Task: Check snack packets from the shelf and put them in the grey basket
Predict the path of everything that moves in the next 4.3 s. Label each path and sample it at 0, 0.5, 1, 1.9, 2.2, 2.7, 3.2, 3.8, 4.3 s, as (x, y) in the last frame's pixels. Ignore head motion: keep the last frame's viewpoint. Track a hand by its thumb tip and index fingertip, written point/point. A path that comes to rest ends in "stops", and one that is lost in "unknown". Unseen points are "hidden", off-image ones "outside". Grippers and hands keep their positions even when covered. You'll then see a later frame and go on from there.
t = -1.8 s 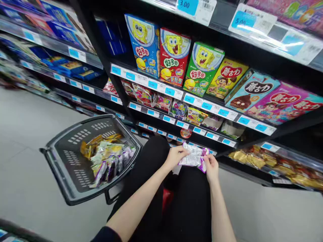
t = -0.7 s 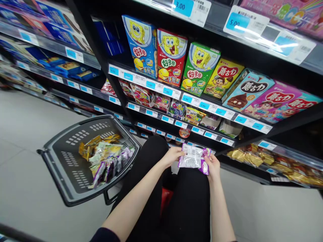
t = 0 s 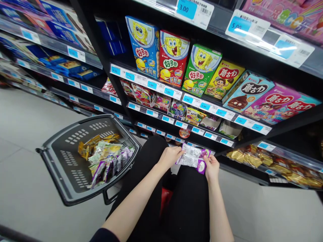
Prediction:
purple grape candy packet: (192, 158) (193, 149) (190, 148) (193, 149) (192, 157) (192, 161) (192, 161) (198, 160) (187, 159)
left hand: (185, 151)/(180, 157) (180, 145)/(181, 145) (182, 148)/(180, 136) (183, 148)/(182, 145) (185, 160)/(186, 157) (184, 170)/(185, 166) (183, 170)/(185, 167) (185, 155)/(189, 175) (178, 159)/(176, 146)
right hand: (205, 156)/(205, 157) (203, 152)/(202, 151) (202, 152)/(204, 149) (203, 152)/(204, 153) (203, 153)/(203, 153) (204, 153)/(204, 153) (203, 153)/(203, 153) (210, 155)/(210, 155) (217, 159)/(210, 153)

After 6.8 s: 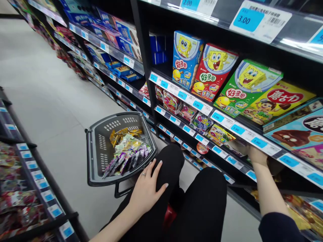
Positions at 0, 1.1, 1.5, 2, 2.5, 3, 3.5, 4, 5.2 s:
purple grape candy packet: hidden (180, 187) (176, 184) (177, 186) (178, 190) (153, 193) (154, 199) (154, 199) (151, 196)
left hand: (164, 181)/(162, 161) (171, 195)/(174, 168) (165, 186)/(168, 176) (168, 181)/(169, 182) (167, 180)/(163, 189) (142, 186)/(141, 189) (145, 196)/(146, 197) (144, 194)/(137, 194) (136, 189)/(135, 192)
right hand: (248, 141)/(250, 140) (195, 195)/(191, 180) (188, 186)/(188, 183) (191, 183)/(191, 187) (186, 189)/(188, 187) (167, 187)/(169, 194) (164, 191)/(166, 196) (164, 190)/(170, 194) (167, 186)/(173, 178)

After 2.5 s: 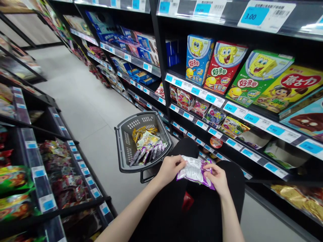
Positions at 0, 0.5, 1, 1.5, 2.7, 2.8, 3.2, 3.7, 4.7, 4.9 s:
purple grape candy packet: (195, 171) (174, 173) (176, 177) (175, 179) (173, 176) (177, 175) (177, 173) (177, 172) (181, 174) (181, 171)
left hand: (185, 162)/(183, 169) (165, 167)/(164, 170) (168, 174)/(169, 175) (167, 173)/(162, 173) (160, 169)/(160, 172) (163, 170)/(159, 176) (164, 167)/(159, 175) (164, 167)/(160, 175) (167, 177)/(162, 183) (164, 174)/(166, 175)
right hand: (203, 171)/(204, 171) (185, 169)/(187, 175) (183, 172)/(185, 177) (183, 172)/(188, 176) (185, 168)/(190, 163) (190, 166)/(192, 164) (195, 177)/(193, 160) (193, 178)/(192, 162) (194, 168)/(194, 168) (199, 169)/(198, 167)

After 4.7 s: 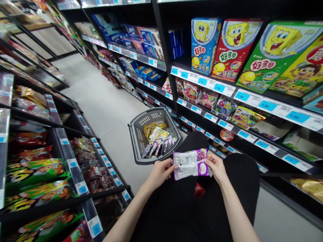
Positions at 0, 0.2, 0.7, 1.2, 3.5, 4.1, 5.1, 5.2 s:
purple grape candy packet: hidden hidden hidden hidden hidden (215, 165) (210, 155) (210, 156)
left hand: (177, 167)/(173, 172) (175, 164)/(177, 165) (179, 165)/(176, 158) (175, 160)/(175, 159) (187, 166)/(185, 150) (203, 160)/(203, 142) (204, 162)/(200, 148) (204, 163)/(200, 148)
right hand: (204, 159)/(204, 159) (209, 159)/(208, 158) (206, 159)/(209, 157) (204, 159)/(206, 152) unknown

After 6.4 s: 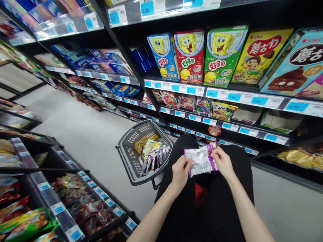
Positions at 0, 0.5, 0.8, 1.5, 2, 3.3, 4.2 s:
purple grape candy packet: (201, 160) (201, 160) (205, 162) (208, 166) (207, 162) (209, 159) (206, 158)
left hand: (191, 161)/(193, 164) (190, 156)/(190, 161) (195, 165)/(195, 162) (198, 167)/(200, 168) (195, 165)/(198, 166) (197, 166)/(199, 168) (197, 167)/(192, 153)
right hand: (211, 153)/(212, 157) (212, 152)/(213, 157) (214, 151)/(218, 151) (217, 153)/(217, 144) (221, 150)/(217, 143) (220, 153)/(221, 151) (217, 153)/(217, 146)

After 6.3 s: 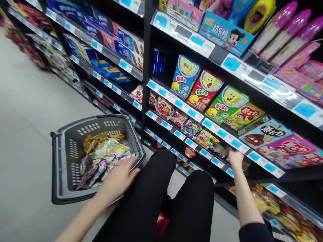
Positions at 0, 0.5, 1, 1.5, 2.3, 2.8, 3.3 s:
purple grape candy packet: hidden hidden hidden (235, 159) outside (261, 234) (270, 226)
left hand: (137, 170)/(138, 159) (161, 178)/(162, 158) (165, 169)/(167, 151) (172, 167)/(170, 151) outside/(259, 212) (247, 226)/(252, 212) (264, 207)/(259, 206)

